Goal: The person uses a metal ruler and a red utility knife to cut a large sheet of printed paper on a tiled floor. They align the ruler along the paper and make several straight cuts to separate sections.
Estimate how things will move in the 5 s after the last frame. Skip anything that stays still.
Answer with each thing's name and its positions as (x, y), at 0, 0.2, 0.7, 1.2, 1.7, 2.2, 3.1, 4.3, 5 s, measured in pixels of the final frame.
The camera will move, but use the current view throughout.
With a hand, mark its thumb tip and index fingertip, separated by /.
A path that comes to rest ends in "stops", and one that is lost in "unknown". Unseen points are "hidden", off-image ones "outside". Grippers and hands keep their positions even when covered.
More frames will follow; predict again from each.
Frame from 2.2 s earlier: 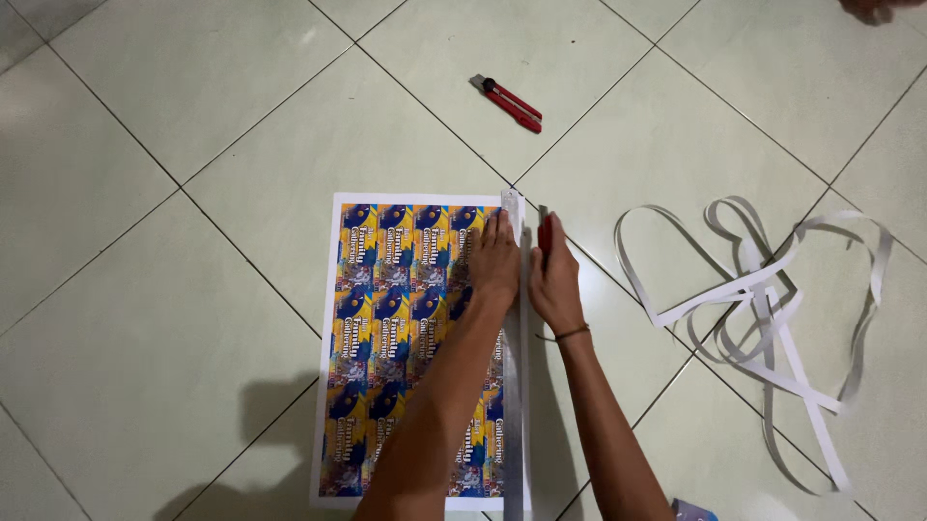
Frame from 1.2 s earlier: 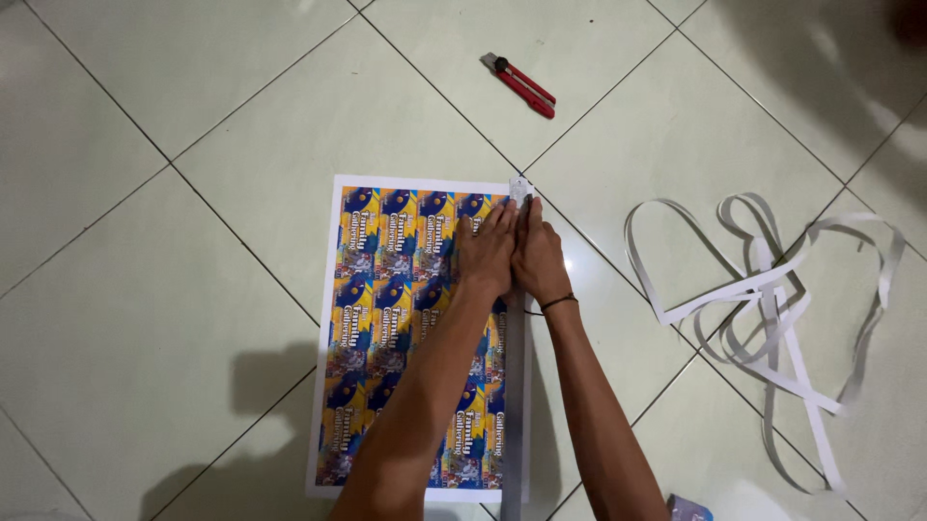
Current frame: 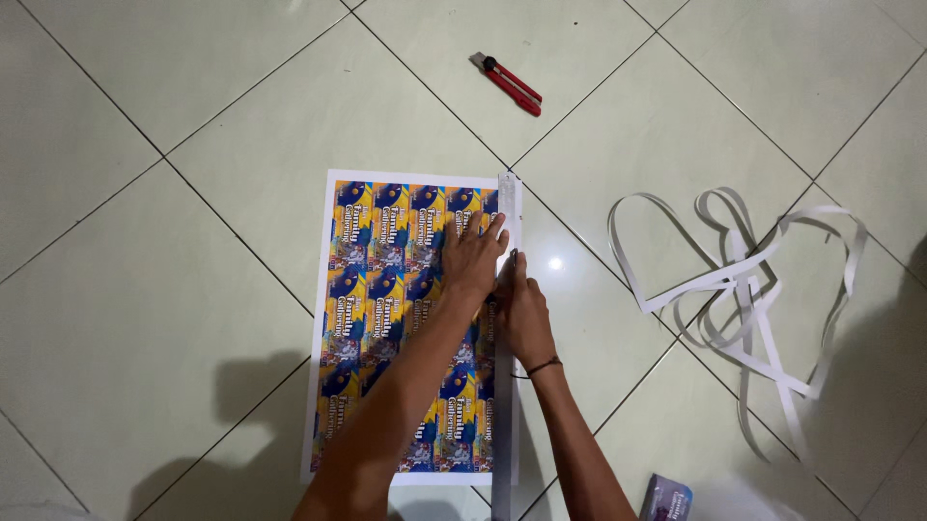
red utility knife: (511, 271) (511, 272) (511, 274) (510, 305) (509, 324) (509, 331) (508, 385) (505, 447) (503, 479)
long metal ruler: (504, 342) (503, 343) (504, 340) (505, 346) (504, 344) (503, 340) (504, 332) (503, 320) (503, 329)
left hand: (489, 276)/(508, 244) (487, 284)/(507, 242) (500, 265)/(508, 257) (506, 298)/(506, 271) (505, 322)/(507, 274) (494, 344)/(509, 294) (498, 377)/(506, 317) (501, 436)/(507, 360) (501, 447)/(506, 357)
right hand: (506, 313)/(524, 261) (502, 316)/(523, 262) (503, 325)/(524, 266) (505, 352)/(524, 296) (505, 380)/(524, 317) (507, 384)/(524, 322) (503, 437)/(524, 381) outside/(521, 446) outside/(518, 478)

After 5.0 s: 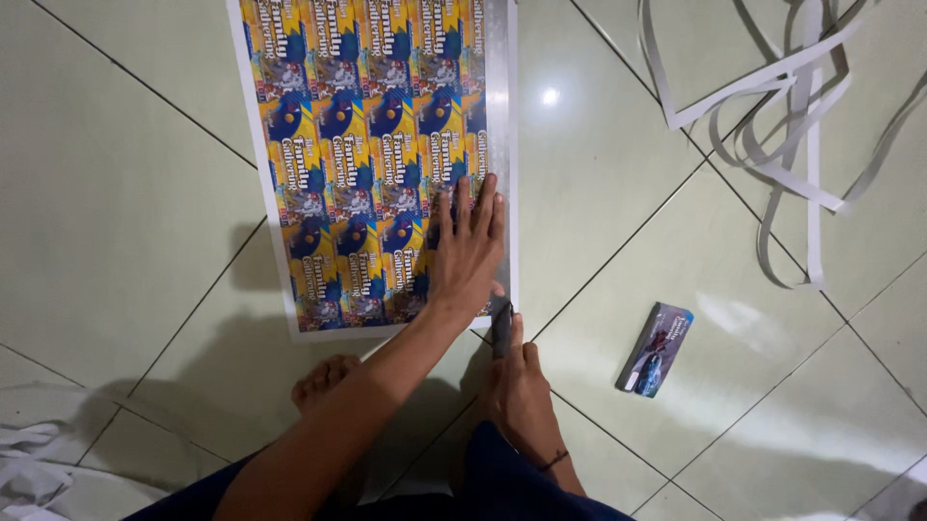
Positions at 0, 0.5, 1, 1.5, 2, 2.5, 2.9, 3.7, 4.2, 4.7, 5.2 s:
red utility knife: (505, 327) (506, 343) (530, 325) (519, 313) (537, 330) (521, 342) (524, 340) (526, 365) stops
long metal ruler: (498, 166) (498, 169) (502, 175) (496, 182) (525, 199) (497, 196) stops
colorful printed paper sheet: (387, 158) (387, 158) (387, 158) (392, 168) (431, 174) (431, 167) (429, 174) stops
left hand: (501, 297)/(504, 201) (502, 299)/(504, 201) (504, 297)/(502, 203) (436, 209)/(424, 130) (471, 199)/(458, 129) (491, 119)/(478, 41) (497, 126)/(485, 40) (499, 133)/(493, 46) (499, 131)/(495, 46) stops
right hand: (497, 376)/(521, 326) (497, 378)/(520, 339) (500, 349)/(525, 366) (500, 342)/(510, 352) (433, 422)/(429, 410) (495, 348)/(521, 324) (494, 348)/(518, 334) (495, 370)/(519, 359) (435, 413)/(436, 418) (494, 370)/(518, 361) (494, 370)/(518, 357)

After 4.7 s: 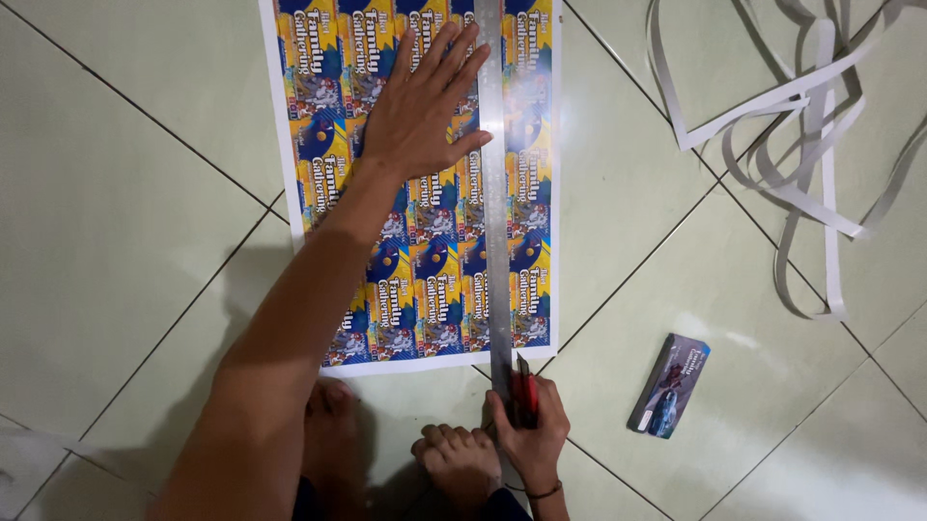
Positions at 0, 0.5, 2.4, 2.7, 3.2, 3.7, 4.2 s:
red utility knife: (527, 392) (526, 390) (521, 405) (500, 400) stops

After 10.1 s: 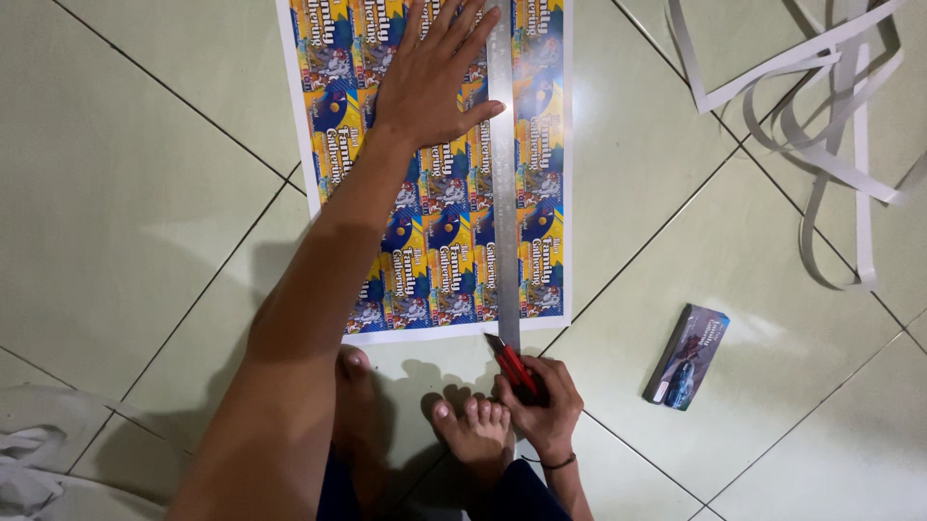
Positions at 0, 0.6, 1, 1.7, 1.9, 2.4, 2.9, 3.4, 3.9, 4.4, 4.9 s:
red utility knife: (516, 370) (515, 369) (515, 370) (514, 369) (514, 369) (516, 369) (515, 368) (515, 370) (515, 370) (566, 353) (554, 312)
right hand: (500, 386)/(524, 366) (502, 385)/(523, 366) (502, 384)/(523, 367) (503, 384)/(523, 365) (503, 384)/(524, 366) (505, 384)/(523, 366) (504, 385)/(524, 366) (503, 385)/(524, 366) (503, 384)/(524, 366) (573, 365)/(574, 359) (520, 354)/(558, 337)

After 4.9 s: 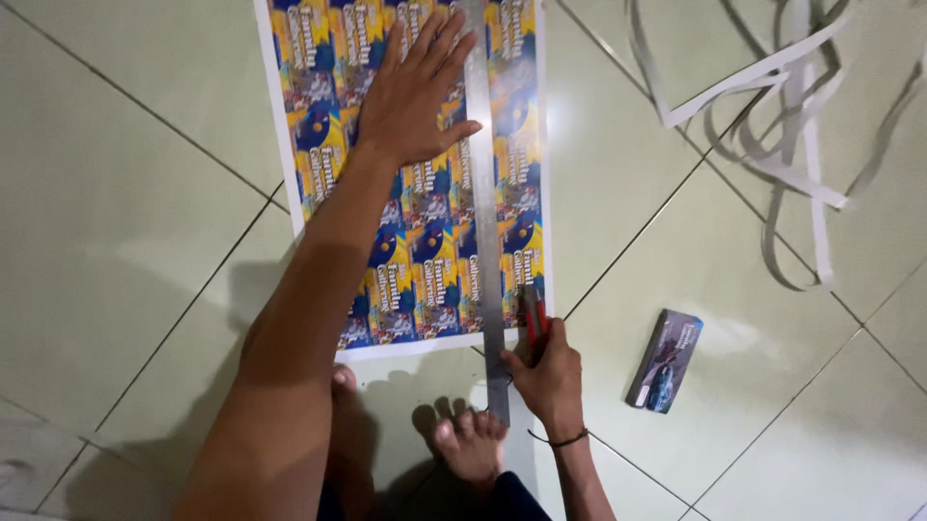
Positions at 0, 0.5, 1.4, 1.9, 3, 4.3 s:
red utility knife: (536, 321) (535, 312) (534, 78) (499, 2) (494, 78) (499, 170)
long metal ruler: (485, 192) (486, 174) (489, 187) (490, 182) (488, 176) (488, 173)
left hand: (484, 130)/(477, 42) (489, 133)/(479, 39) (515, 145)/(490, 23) (472, 95)/(478, 63) (466, 104)/(486, 64) (494, 182)/(485, 101)
right hand: (504, 364)/(541, 346) (512, 356)/(532, 336) (526, 109)/(545, 56) (490, 53)/outside (485, 146)/(508, 60) (493, 239)/(515, 159)

